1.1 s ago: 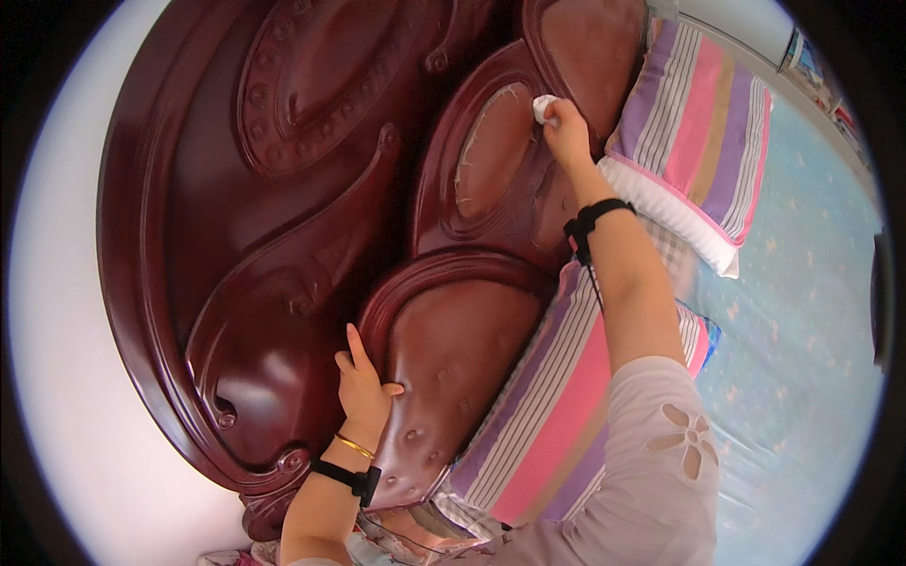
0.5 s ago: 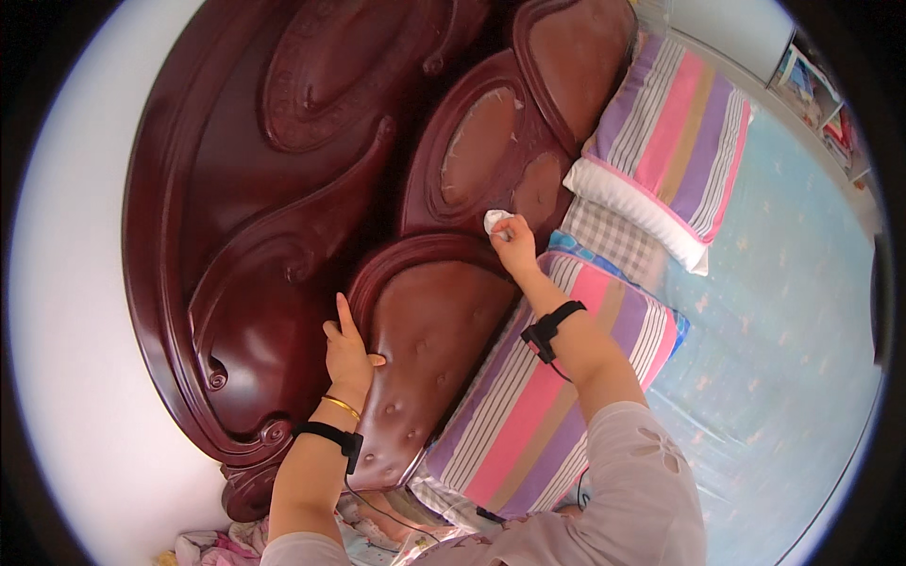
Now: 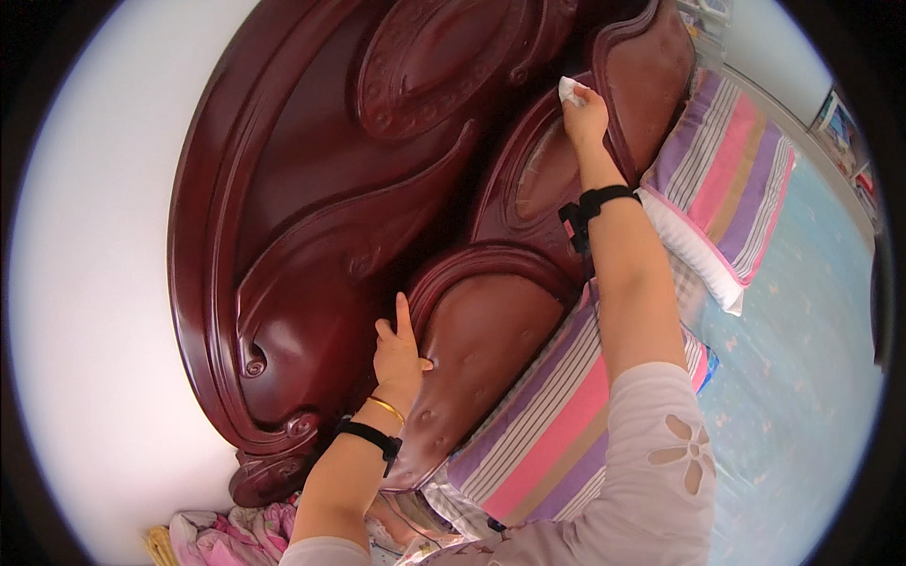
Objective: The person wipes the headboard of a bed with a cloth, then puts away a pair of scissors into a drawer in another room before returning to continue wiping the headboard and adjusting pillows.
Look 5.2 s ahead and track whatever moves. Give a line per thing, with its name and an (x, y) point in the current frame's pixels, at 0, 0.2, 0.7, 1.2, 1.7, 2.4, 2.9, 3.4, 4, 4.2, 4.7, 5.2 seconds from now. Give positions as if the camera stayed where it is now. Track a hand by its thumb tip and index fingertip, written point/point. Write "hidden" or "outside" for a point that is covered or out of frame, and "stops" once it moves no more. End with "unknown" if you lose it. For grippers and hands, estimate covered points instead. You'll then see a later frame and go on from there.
white cleaning cloth: (571, 91) (516, 140) (555, 209) (601, 166) (620, 204) (562, 263) (517, 230) (570, 287) (469, 249) (420, 273) (624, 527) outside
left hand: (426, 368)/(396, 295) (421, 366)/(390, 295) (419, 364)/(389, 292) (417, 371)/(381, 299) (419, 369)/(382, 297) (420, 364)/(389, 291) (421, 361)/(390, 288) (419, 363)/(388, 291) (417, 361)/(387, 286) (417, 358)/(388, 282) (435, 341)/(418, 286) (595, 555)/(621, 545)
right hand: (564, 102)/(574, 89) (517, 156)/(521, 140) (561, 227)/(561, 211) (603, 178)/(603, 170) (624, 212)/(625, 208) (562, 260)/(571, 258) (520, 243)/(530, 234) (569, 286)/(574, 282) (479, 264)/(478, 258) (441, 286)/(440, 281) (628, 542)/(637, 507) unknown

